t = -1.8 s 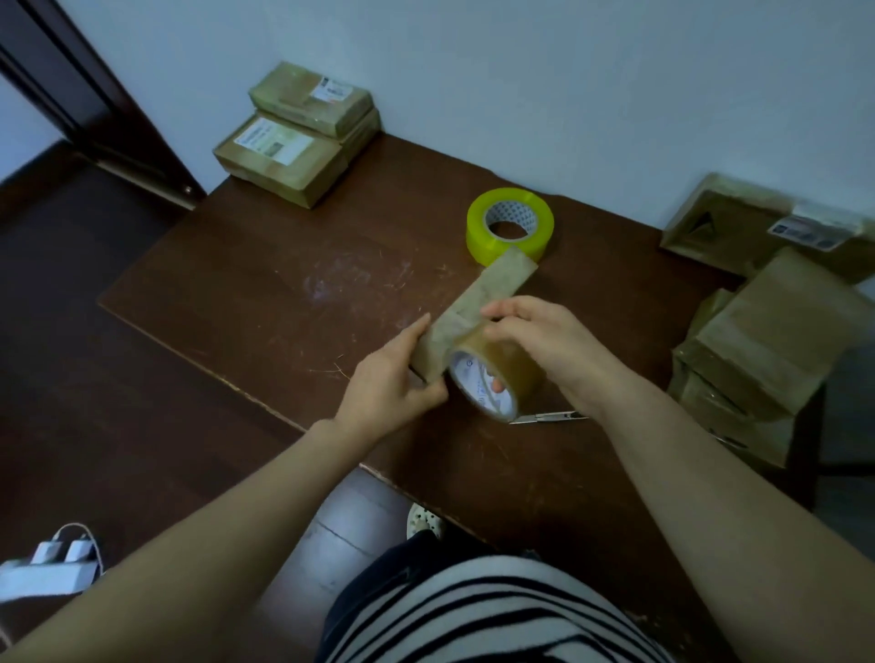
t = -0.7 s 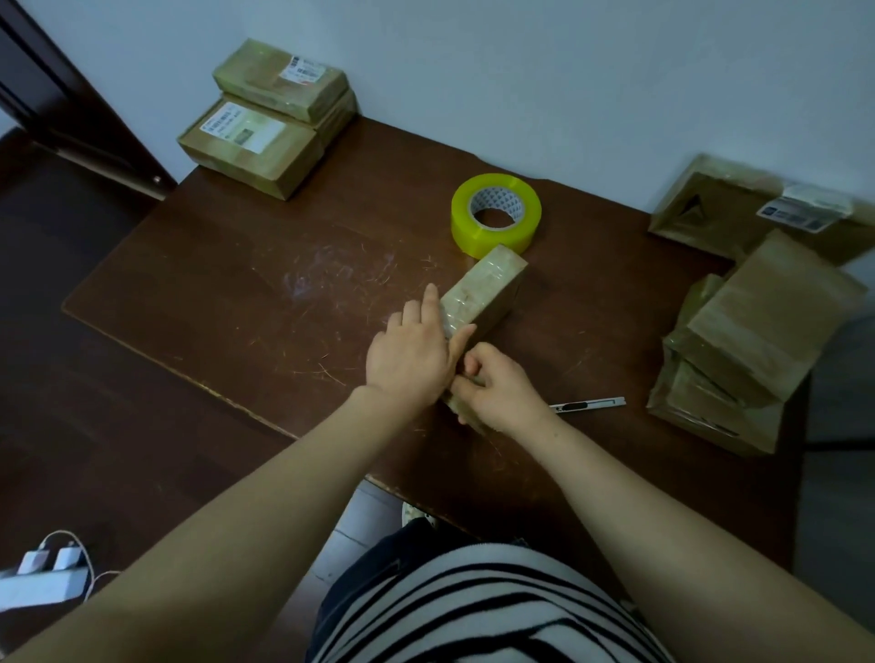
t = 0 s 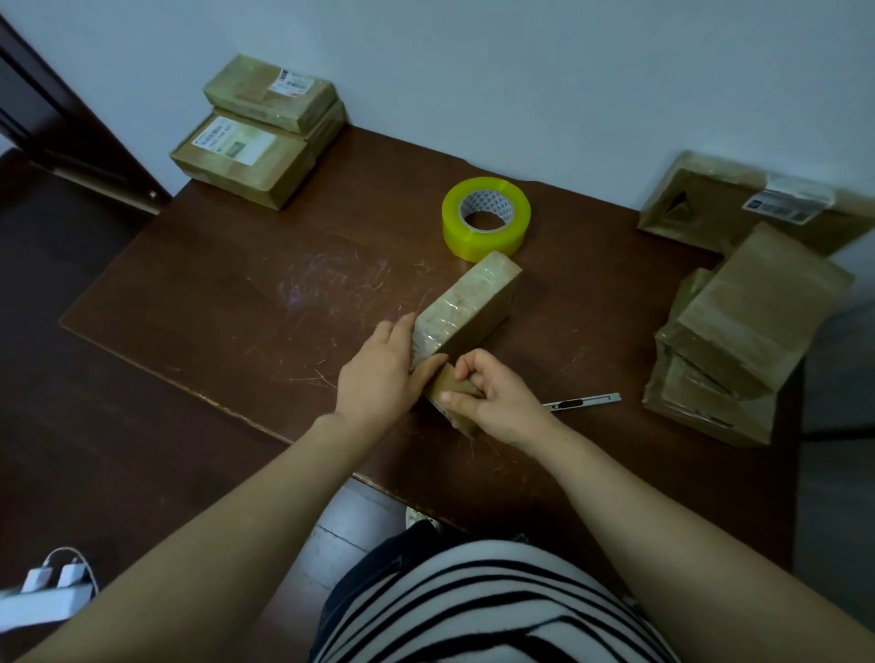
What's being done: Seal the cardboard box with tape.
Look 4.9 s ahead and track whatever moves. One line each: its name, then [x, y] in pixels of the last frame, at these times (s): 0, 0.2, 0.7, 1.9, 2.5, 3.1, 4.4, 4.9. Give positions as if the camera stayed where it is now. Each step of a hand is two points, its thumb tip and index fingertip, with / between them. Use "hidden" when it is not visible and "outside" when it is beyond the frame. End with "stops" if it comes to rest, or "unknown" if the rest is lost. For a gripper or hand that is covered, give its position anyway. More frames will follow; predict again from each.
cardboard box with white label: [458, 314] [459, 316] [449, 324] [460, 336] [470, 330] [475, 312] [462, 326] [462, 326]
brown tape roll: [455, 399] [457, 399] [455, 399] [463, 433] [465, 448] [440, 414] [452, 424] [462, 439]
silver utility knife: [574, 402] [574, 402] [574, 402] [574, 402] [574, 402] [574, 402] [421, 312] [415, 318]
left hand: [445, 352]/[410, 303] [442, 357]/[421, 293] [425, 383]/[383, 313] [427, 415]/[367, 309] [450, 325]/[402, 290] [465, 322]/[424, 274] [442, 377]/[455, 385] [440, 397]/[456, 401]
right hand: [442, 396]/[456, 381] [441, 398]/[457, 382] [446, 401]/[461, 386] [440, 397]/[429, 385] [428, 400]/[432, 421] [433, 408]/[449, 378] [422, 333]/[432, 350] [426, 320]/[420, 331]

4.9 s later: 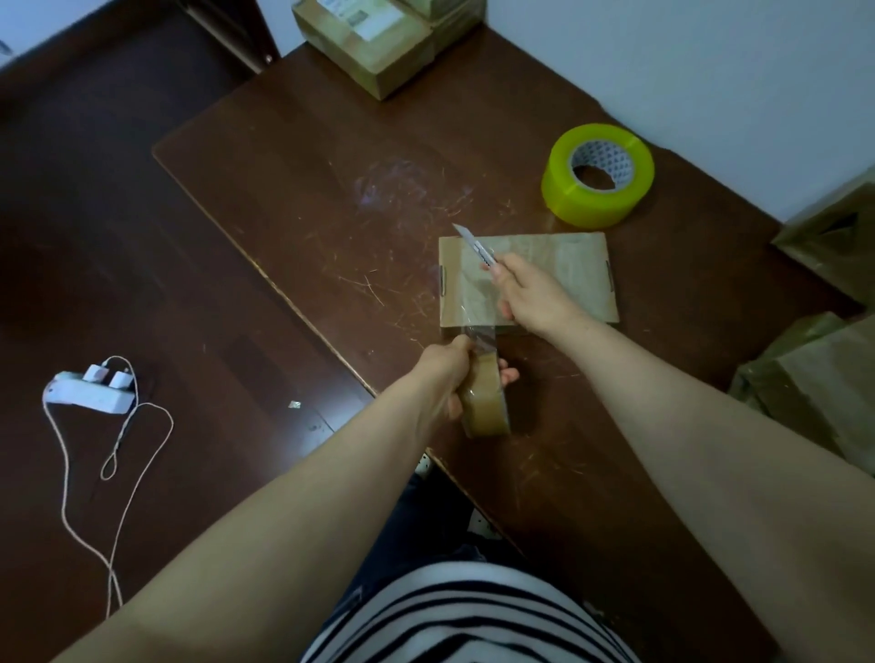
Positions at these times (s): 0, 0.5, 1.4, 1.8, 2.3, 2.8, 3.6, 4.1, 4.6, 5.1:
brown tape roll: [484, 394] [484, 389] [482, 396] [477, 426] [464, 416] [468, 413] [525, 380] [642, 365] [712, 371] [718, 382]
silver utility knife: [483, 254] [504, 333] hidden hidden hidden hidden [633, 390] stops
left hand: [477, 345]/[492, 356] [474, 347]/[489, 358] [482, 349]/[489, 361] [481, 381]/[481, 392] [459, 373]/[468, 386] [459, 370]/[473, 377] [525, 343]/[531, 332] [674, 336]/[668, 321] [768, 300]/[788, 335] [779, 309]/[805, 342]
right hand: [492, 262]/[482, 272] [518, 321]/[525, 329] [468, 312]/[456, 271] [457, 335]/[457, 278] [462, 341]/[460, 274] [474, 334]/[458, 274] [543, 323]/[551, 337] [708, 301]/[700, 310] [818, 304]/[809, 311] [790, 330]/[803, 319]

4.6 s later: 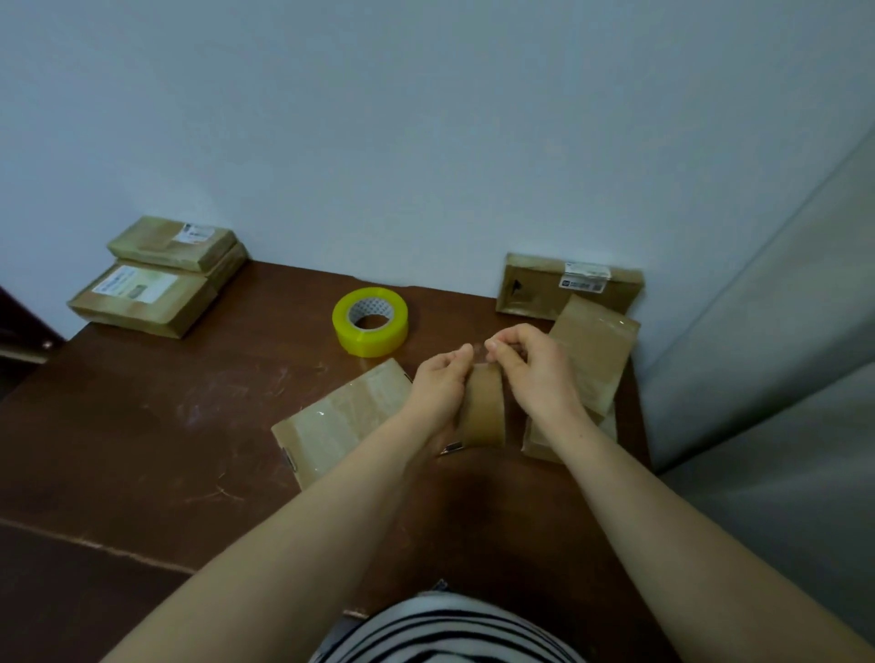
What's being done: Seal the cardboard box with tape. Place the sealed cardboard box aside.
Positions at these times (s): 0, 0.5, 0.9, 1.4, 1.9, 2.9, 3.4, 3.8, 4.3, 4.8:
cardboard box with white label: [349, 424] [349, 424] [349, 424] [349, 424] [349, 424] [358, 423] [369, 408] [361, 407] [271, 435] [90, 426]
brown tape roll: [481, 403] [488, 407] [493, 409] [505, 407] [495, 396] [481, 355] stops
left hand: [471, 349]/[491, 361] [481, 351]/[501, 361] [491, 374]/[484, 360] [503, 371]/[503, 373] [480, 364]/[480, 372] [285, 440]/[257, 425] [276, 383]/[284, 415] [257, 398]/[264, 418] [171, 467]/[147, 461] outside
right hand: [488, 340]/[487, 345] [488, 359]/[486, 350] [504, 357]/[500, 355] [507, 364]/[507, 368] [489, 403]/[514, 356] [458, 379]/[455, 350] [419, 332]/[421, 354] [415, 363]/[409, 360] [320, 402]/[332, 386] [130, 438]/[161, 395]

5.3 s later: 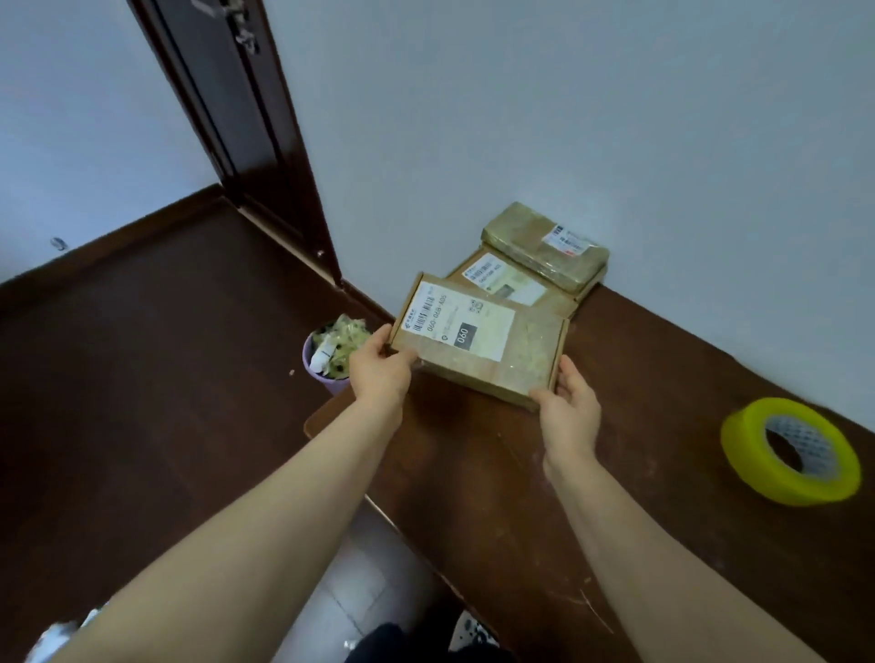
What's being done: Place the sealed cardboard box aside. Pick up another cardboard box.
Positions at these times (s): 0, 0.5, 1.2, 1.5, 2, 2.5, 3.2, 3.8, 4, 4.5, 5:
cardboard box with white label: [479, 340] [507, 286] stops
left hand: [412, 353]/[392, 324] [449, 287]/[458, 271] [500, 339]/[493, 319] [653, 468]/[639, 438] outside outside outside outside outside outside outside
right hand: [532, 391]/[564, 355] [546, 326]/[551, 316] [610, 399]/[615, 391] [762, 575]/[760, 559] outside outside outside outside outside outside outside

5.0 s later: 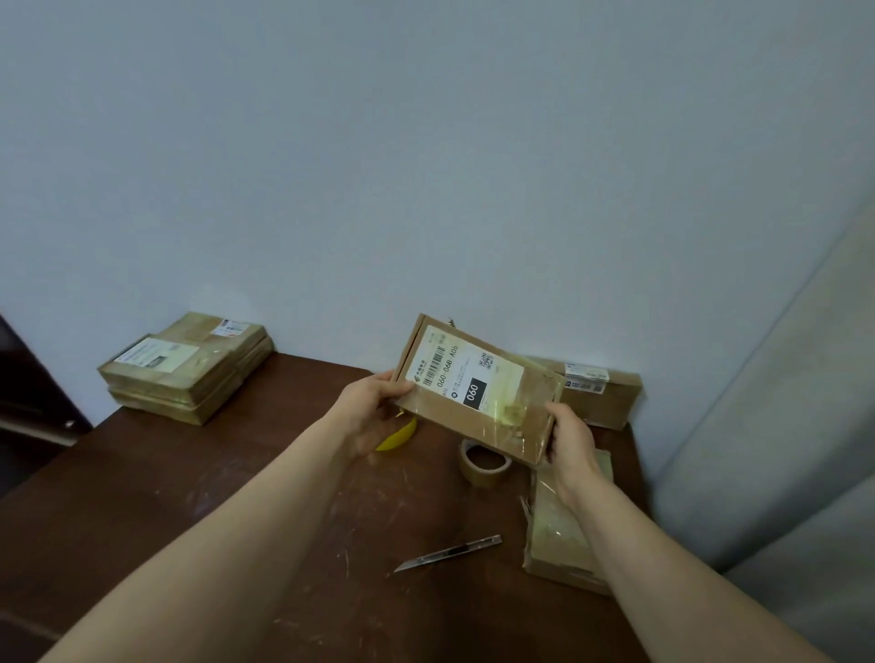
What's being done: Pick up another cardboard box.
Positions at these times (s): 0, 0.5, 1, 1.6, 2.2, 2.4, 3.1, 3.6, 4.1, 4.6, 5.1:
cardboard box with white label and torn hole: [477, 391] [506, 411] [457, 399] [403, 407] [423, 456] [435, 452] [434, 450] [437, 452] [437, 455] [438, 458] [425, 462]
left hand: [412, 391]/[422, 374] [448, 433]/[461, 385] [392, 354]/[417, 377] [343, 405]/[371, 412] [344, 430]/[363, 432] [346, 445]/[371, 416] [398, 429]/[365, 406] [387, 425]/[362, 405] [382, 424]/[366, 409] [376, 465]/[348, 422] [377, 428]/[349, 423]
right hand: [543, 406]/[524, 408] [589, 419]/[543, 447] [557, 392]/[524, 394] [445, 422]/[475, 375] [514, 480]/[496, 439] [514, 469]/[504, 438] [475, 463]/[482, 441] [482, 460]/[482, 451] [503, 445]/[485, 451] [493, 507]/[502, 451] [470, 507]/[483, 459]

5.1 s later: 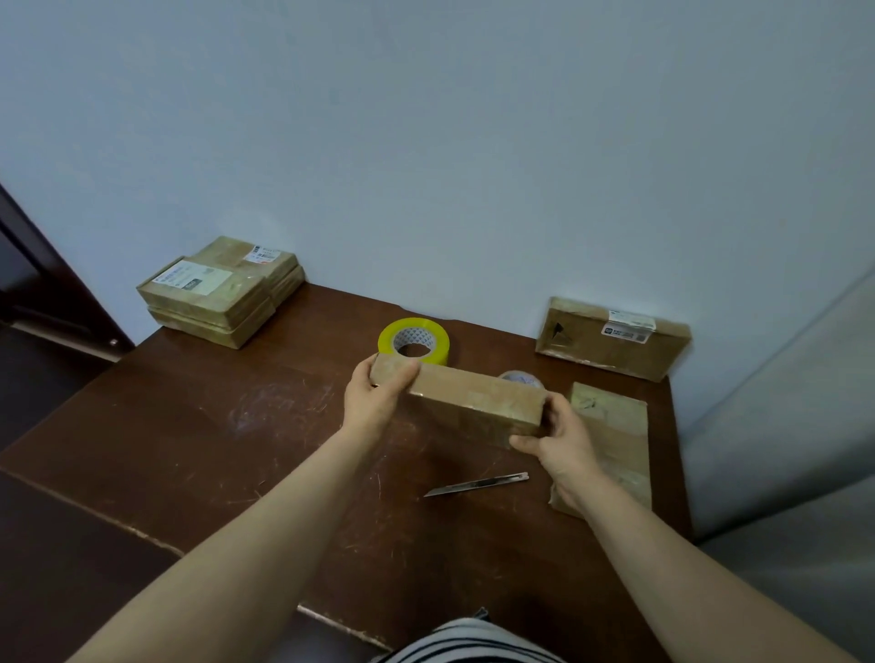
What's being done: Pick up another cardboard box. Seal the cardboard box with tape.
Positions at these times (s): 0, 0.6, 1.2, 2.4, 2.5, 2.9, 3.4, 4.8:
cardboard box with white label and torn hole: [458, 398] [408, 436] [392, 438] [416, 407] [423, 403] [425, 404] [424, 405] [422, 433]
left hand: [415, 361]/[386, 355] [321, 392]/[339, 410] [341, 416]/[318, 411] [381, 449]/[353, 410] [393, 446]/[365, 411] [410, 454]/[359, 402] [391, 455]/[348, 401] [515, 373]/[514, 360]
right hand: [505, 444]/[521, 399] [488, 400]/[471, 410] [449, 404]/[456, 411] [471, 392]/[487, 372] [475, 401]/[493, 370] [530, 424]/[524, 389] [530, 403]/[530, 398] [523, 390]/[519, 374]

